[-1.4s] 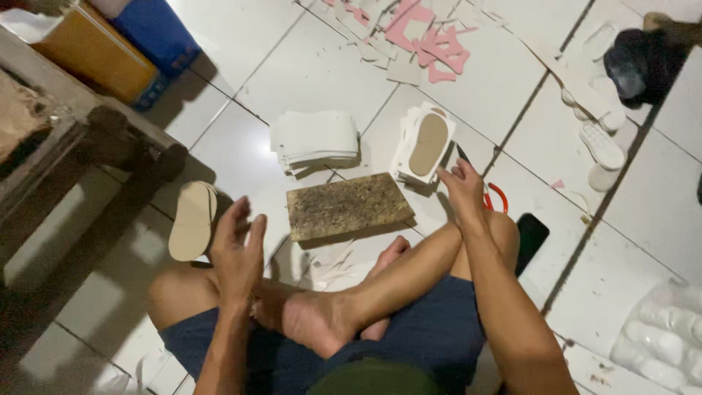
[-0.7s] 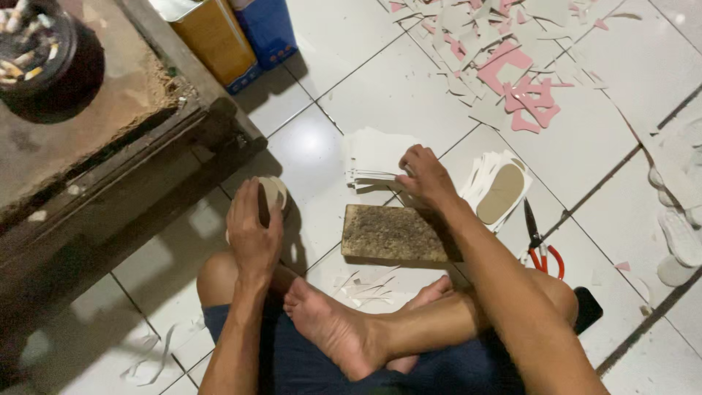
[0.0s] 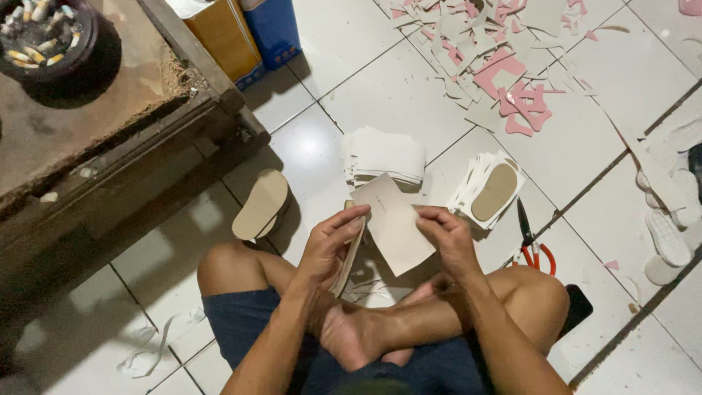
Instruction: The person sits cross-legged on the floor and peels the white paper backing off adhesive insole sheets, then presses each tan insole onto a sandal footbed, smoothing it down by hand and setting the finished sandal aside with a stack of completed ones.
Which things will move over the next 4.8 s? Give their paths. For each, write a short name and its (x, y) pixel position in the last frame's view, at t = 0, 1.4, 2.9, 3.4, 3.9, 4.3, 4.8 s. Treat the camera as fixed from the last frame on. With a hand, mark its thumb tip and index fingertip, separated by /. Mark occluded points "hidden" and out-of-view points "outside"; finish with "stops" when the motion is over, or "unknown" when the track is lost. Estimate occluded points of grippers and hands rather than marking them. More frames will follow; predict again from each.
tan insole: (351, 250) (388, 237) hidden hidden hidden hidden (405, 224)
white sheet with printed logo: (393, 224) (388, 236) (400, 298) (397, 291) (406, 296) (389, 262) (377, 233)
left hand: (356, 225)/(365, 211) (359, 242)/(356, 252) (371, 276)/(375, 277) (383, 287)/(382, 261) (395, 301)/(393, 263) (360, 235)/(360, 229) (356, 277)/(374, 245)
right hand: (420, 219)/(416, 213) (418, 243)/(423, 235) (415, 270)/(411, 270) (413, 270)/(410, 267) (418, 275)/(420, 260) (407, 284)/(407, 267) (394, 245)/(395, 234)

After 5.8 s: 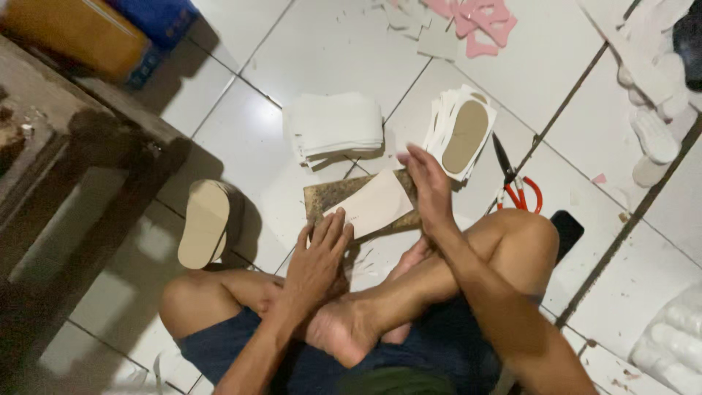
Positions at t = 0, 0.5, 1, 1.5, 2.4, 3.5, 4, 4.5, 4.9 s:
tan insole: hidden hidden hidden (380, 261) (373, 245) (460, 127) stops
white sheet with printed logo: (367, 206) (358, 207) (369, 221) (375, 265) (372, 246) (460, 128) stops
tan insole: (204, 225) (204, 225) (204, 225) (204, 225) (204, 225) (204, 225) (201, 215) (231, 227) (296, 260)
white sheet with printed logo: (337, 122) (337, 122) (337, 122) (337, 122) (337, 122) (337, 122) (337, 122) (353, 98) (354, 181)
left hand: (339, 258)/(349, 222) (356, 244)/(348, 231) (354, 247)/(357, 247) (353, 256)/(371, 248) (315, 251)/(351, 240) (354, 261)/(352, 242) (250, 203)/(216, 182) (259, 221)/(224, 201) (286, 228)/(281, 214)
right hand: (416, 164)/(409, 152) (383, 235)/(380, 238) (403, 235)/(398, 235) (413, 249)/(408, 236) (401, 262)/(395, 252) (479, 148)/(490, 135) (364, 144)/(363, 126) (364, 97)/(359, 94) (372, 203)/(363, 191)

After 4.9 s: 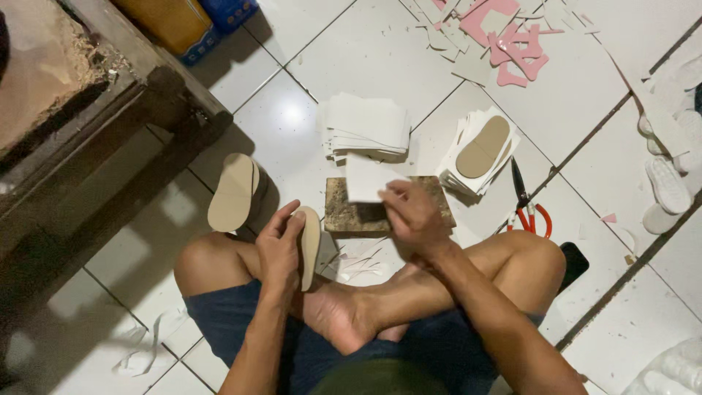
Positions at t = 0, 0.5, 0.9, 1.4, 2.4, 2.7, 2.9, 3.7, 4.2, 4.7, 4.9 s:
tan insole: (308, 247) (380, 208) (377, 206) (375, 205) (375, 203) (374, 201) (375, 201) (382, 215) hidden hidden hidden
white sheet with printed logo: (375, 180) (376, 200) (373, 203) (371, 202) (371, 201) (370, 199) (371, 199) (373, 214) (389, 260) (386, 262) (390, 256)
left hand: (302, 216)/(299, 203) (349, 215)/(344, 222) (346, 215)/(344, 223) (344, 215)/(343, 222) (344, 213)/(344, 222) (344, 213)/(344, 222) (344, 212)/(344, 220) (377, 229)/(386, 196) (366, 237)/(368, 235) (374, 259)/(375, 244) (387, 286)/(381, 250)
right hand: (388, 205)/(382, 192) (412, 217)/(419, 201) (404, 218)/(411, 202) (402, 218)/(409, 200) (403, 213)/(409, 194) (401, 211)/(408, 192) (401, 211)/(407, 191) (422, 206)/(431, 187) (406, 238)/(401, 237) (413, 240)/(407, 239) (405, 242)/(409, 235)

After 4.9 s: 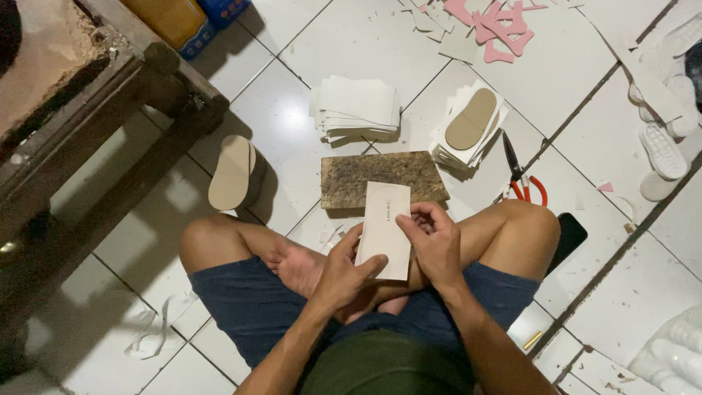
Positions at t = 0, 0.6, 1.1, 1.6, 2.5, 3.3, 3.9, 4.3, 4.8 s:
white sheet with printed logo: (386, 230) (389, 242) (380, 255) (371, 238) (400, 210) (405, 199) (360, 228) (385, 266) (380, 264)
left hand: (384, 260)/(378, 227) (377, 249)/(374, 225) (385, 260)/(372, 208) (372, 233)/(351, 201) (372, 229)/(373, 226) (388, 247)/(395, 243) (332, 215)/(330, 206) (358, 233)/(364, 232) (382, 261)/(376, 220)
right hand: (400, 217)/(405, 211) (405, 226)/(406, 213) (396, 237)/(404, 231) (388, 262)/(387, 231) (415, 226)/(412, 223) (422, 217)/(416, 216) (435, 223)/(415, 217) (405, 237)/(400, 235) (399, 240)/(404, 230)

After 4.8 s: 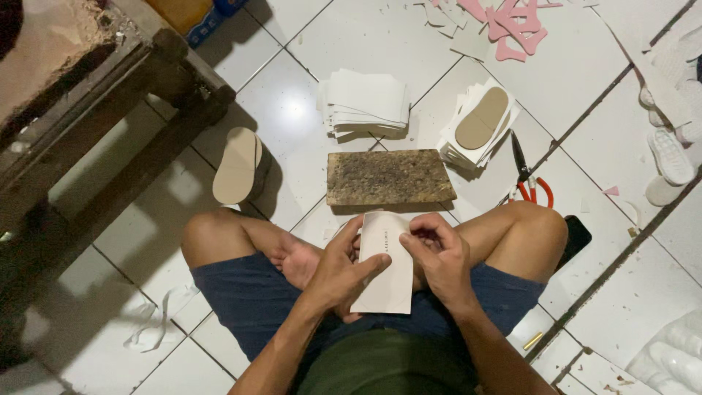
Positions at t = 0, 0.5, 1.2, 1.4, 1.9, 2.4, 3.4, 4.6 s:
tan insole: hidden hidden hidden (393, 190) hidden hidden hidden (385, 222)
white sheet with printed logo: (385, 262) (376, 226) (387, 197) (368, 202) (381, 176) (392, 184) (387, 196) (381, 221)
left hand: (388, 260)/(382, 218) (371, 220)/(353, 192) (363, 241)/(369, 208) (360, 252)/(371, 215) (348, 248)/(361, 219) (364, 260)/(371, 232) (348, 252)/(361, 216) (380, 246)/(377, 227)
right hand: (405, 239)/(410, 229) (397, 240)/(397, 216) (414, 186)/(416, 179) (378, 222)/(378, 212) (334, 226)/(319, 184) (338, 219)/(342, 173) (324, 219)/(326, 174) (410, 224)/(406, 222)

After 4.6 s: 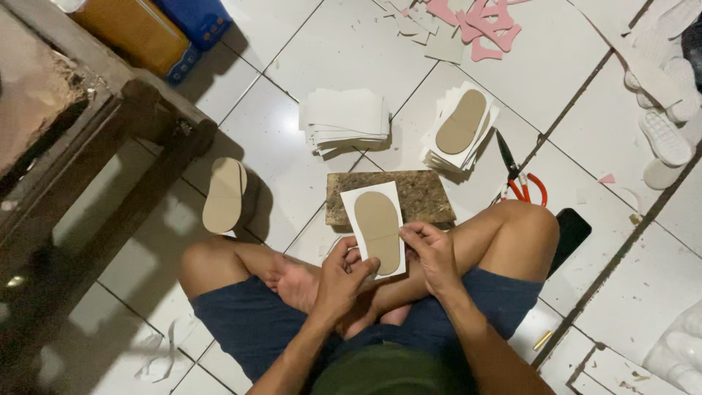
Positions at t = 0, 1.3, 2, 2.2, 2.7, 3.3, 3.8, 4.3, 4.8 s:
tan insole: (378, 233) hidden hidden hidden (389, 237) (401, 225) (460, 131) stops
white sheet with printed logo: (375, 232) (380, 226) (389, 214) (400, 213) (388, 236) (400, 224) (460, 132) stops
tan insole: (223, 195) (223, 195) (223, 195) (223, 195) (223, 195) (223, 195) (223, 195) (227, 184) (236, 189)
left hand: (374, 258)/(370, 239) (369, 253)/(371, 245) (387, 261)/(393, 256) (385, 260)/(376, 233) (371, 254)/(375, 235) (385, 263)/(387, 260) (343, 241)/(342, 226) (254, 178)/(235, 159) (258, 189)/(225, 171)
right hand: (404, 233)/(400, 231) (408, 241)/(403, 239) (413, 236)/(408, 231) (405, 241)/(404, 230) (415, 246)/(410, 239) (419, 240)/(414, 233) (465, 161)/(491, 146) (361, 135)/(362, 117) (364, 121)/(361, 116)

